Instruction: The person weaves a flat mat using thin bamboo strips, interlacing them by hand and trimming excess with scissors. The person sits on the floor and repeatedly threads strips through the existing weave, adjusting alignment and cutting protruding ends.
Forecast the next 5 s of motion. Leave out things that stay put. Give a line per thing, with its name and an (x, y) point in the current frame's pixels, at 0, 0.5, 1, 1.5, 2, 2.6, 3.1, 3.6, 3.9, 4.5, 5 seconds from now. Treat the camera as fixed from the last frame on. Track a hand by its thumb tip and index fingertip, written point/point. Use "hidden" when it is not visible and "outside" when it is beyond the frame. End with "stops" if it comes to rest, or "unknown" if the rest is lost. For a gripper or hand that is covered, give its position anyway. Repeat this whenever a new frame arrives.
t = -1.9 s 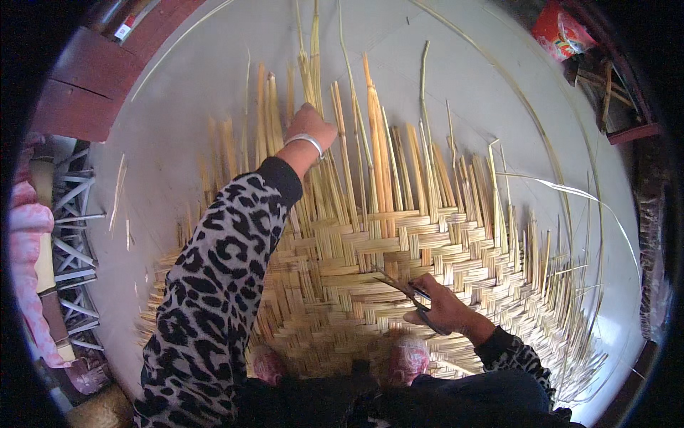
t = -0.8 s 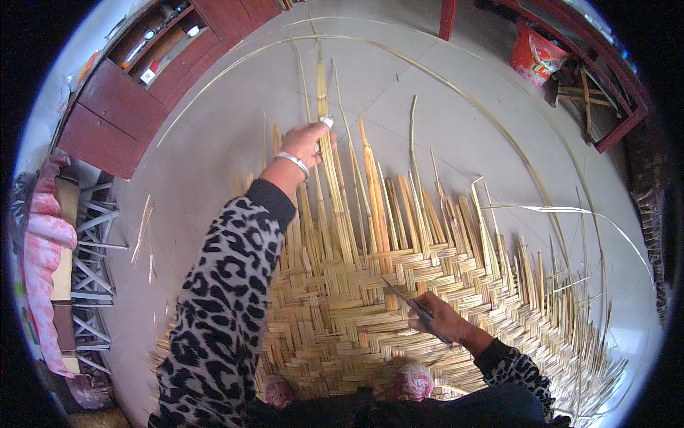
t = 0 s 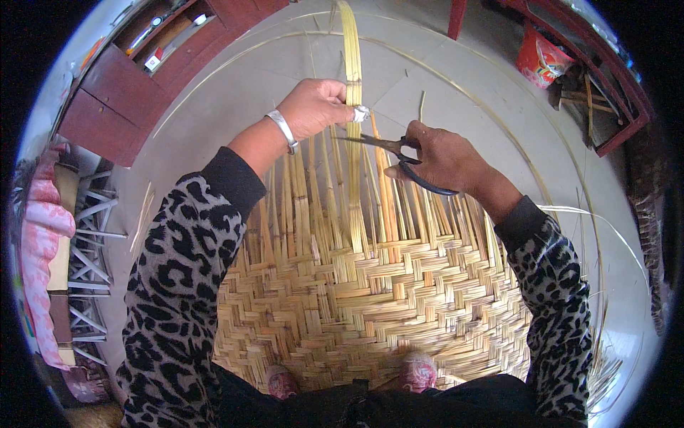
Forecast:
black-handled scissors: (395, 149) (402, 159) (430, 318) stops
wide flat bamboo strip: (352, 53) (342, 54) (393, 167) (354, 218) (376, 262) (406, 278) (492, 245) (394, 246) (369, 286) (409, 283) (401, 279)
thin pale bamboo sliver: (577, 211) (577, 211) (577, 211) (577, 211) (577, 211) (586, 206) (540, 182) (356, 132) hidden hidden hidden
left hand: (358, 112)/(354, 113) (356, 101)/(356, 101) (420, 290)/(419, 286) (380, 226)/(389, 214) (307, 253)/(310, 249) (329, 287)/(331, 300) (427, 237)/(424, 217) (178, 260)/(170, 262) (206, 337)/(202, 327) (385, 292)/(377, 284) (375, 292)/(374, 288)
right hand: (391, 172)/(416, 146) (403, 176)/(423, 158) (426, 267)/(416, 270) (425, 302)/(416, 302) (473, 248)/(474, 242) (532, 192)/(538, 194) (516, 243)/(495, 224) (504, 230)/(498, 236) (464, 266)/(458, 279) (454, 277)/(448, 286) (461, 258)/(455, 259)

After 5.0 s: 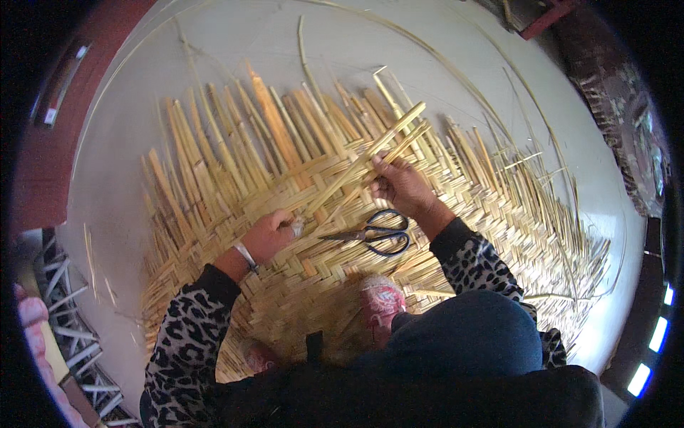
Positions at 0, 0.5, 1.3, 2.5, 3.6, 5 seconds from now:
wide flat bamboo strip: (317, 203) (290, 215) (177, 173) (183, 149) (186, 138) (272, 180)
left hand: (295, 226)/(296, 223) (277, 239)/(272, 247) (183, 198)/(183, 195) (204, 157)/(206, 158) (194, 158)/(199, 161) (214, 224)/(211, 228)
right hand: (376, 158)/(371, 162) (344, 151)/(338, 156) (256, 149)/(262, 151) (233, 156)/(241, 151) (218, 135)/(217, 142) (309, 144)/(302, 145)

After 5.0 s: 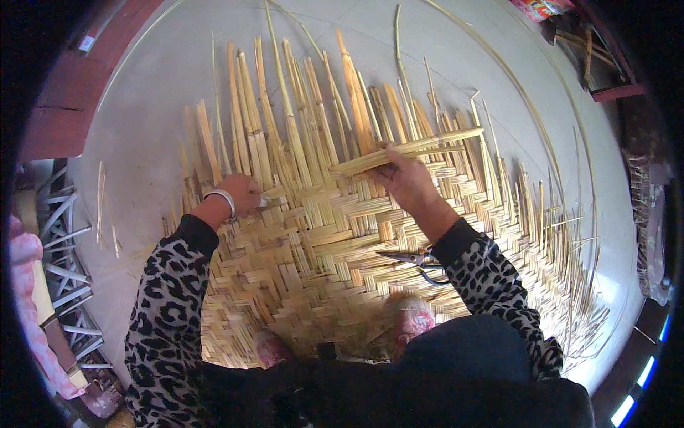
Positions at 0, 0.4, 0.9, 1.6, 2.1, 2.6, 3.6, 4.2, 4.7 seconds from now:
wide flat bamboo strip: (337, 173) (347, 167) (357, 156) (353, 160) (340, 154) (337, 152) (359, 145) (364, 154) (361, 151)
left hand: (256, 202)/(250, 205) (328, 165)/(322, 155) (354, 163)/(342, 162) (361, 171)/(340, 167) (351, 159)/(332, 167) (348, 156)/(333, 164) (358, 162)/(342, 167) (356, 166)/(347, 166) (348, 166)/(344, 160)
right hand: (390, 150)/(380, 147) (419, 145)/(405, 142) (411, 110)/(399, 119) (383, 114)/(392, 130) (380, 125)/(398, 118) (379, 119)/(389, 122) (414, 96)/(401, 91) (429, 129)/(427, 127) (429, 122)/(426, 122)

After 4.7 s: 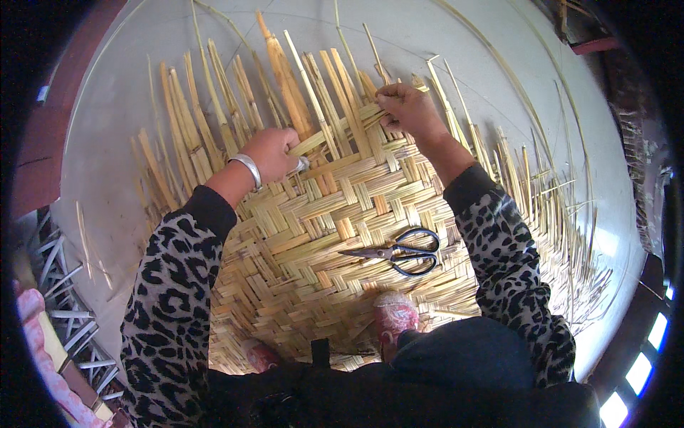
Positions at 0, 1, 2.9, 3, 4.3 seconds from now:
left hand: (296, 163)/(292, 157) (292, 161)/(289, 159) (299, 157)/(289, 154) (299, 157)/(289, 154) (298, 149)/(299, 145)
right hand: (379, 98)/(378, 97) (398, 114)/(380, 98) (388, 102)/(384, 94) (394, 103)/(389, 96) (373, 131)/(382, 133)

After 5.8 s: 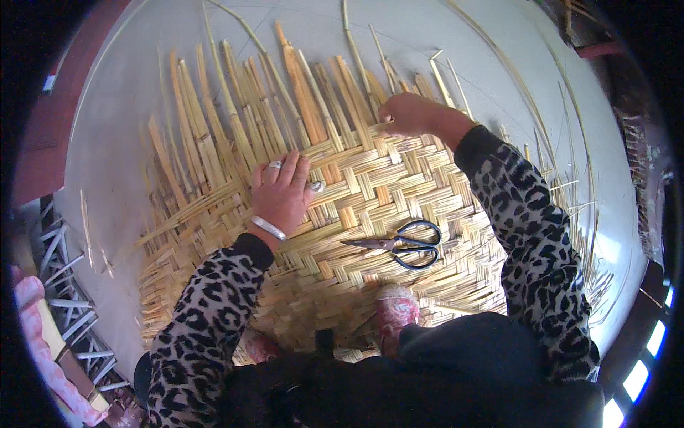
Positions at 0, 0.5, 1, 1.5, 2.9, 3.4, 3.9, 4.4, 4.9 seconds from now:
wide flat bamboo strip: (318, 151) (408, 125) (411, 106) (388, 96) (316, 154) stops
left hand: (307, 187)/(304, 160) (386, 137)/(381, 121) (388, 123)/(373, 123) (378, 115)/(367, 121) (371, 155)/(369, 125) (373, 156)/(368, 127) (369, 165)/(371, 137) (368, 159)/(369, 134) (367, 166)/(372, 139)
right hand: (385, 128)/(389, 122) (420, 128)/(416, 121) (418, 85)/(429, 66) (383, 92)/(375, 79) (382, 94)/(382, 86) (381, 95)/(381, 84) (380, 94)/(379, 85) stops

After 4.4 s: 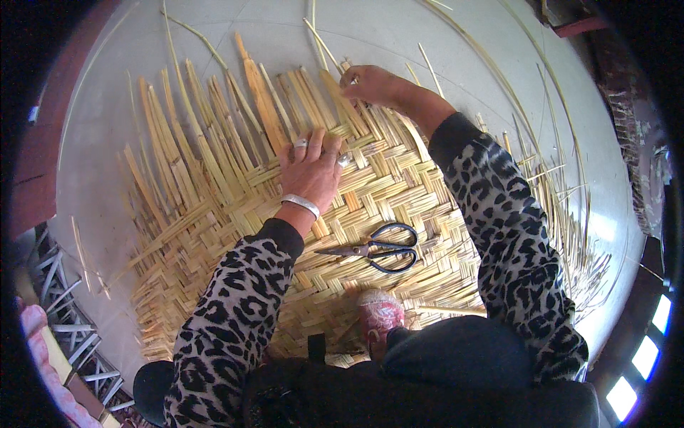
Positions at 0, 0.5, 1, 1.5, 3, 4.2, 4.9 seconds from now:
black-handled scissors: (370, 249) (370, 249) (370, 249) (370, 249) (370, 249) (377, 240) (311, 227)
wide flat bamboo strip: (267, 174) (267, 174) (267, 174) (267, 174) (267, 174) (267, 174) (164, 240)
left hand: (337, 165)/(335, 139) (336, 171)/(339, 144) (335, 165)/(336, 140) (326, 172)/(320, 147) (305, 197)/(282, 166) (204, 251)/(200, 230) (150, 247)/(152, 242)
right hand: (342, 95)/(343, 88) (344, 91)/(345, 87) (345, 80)/(355, 73) (368, 110)/(366, 86) (344, 168)/(342, 139) (403, 245)/(395, 233) (310, 255)/(342, 226)

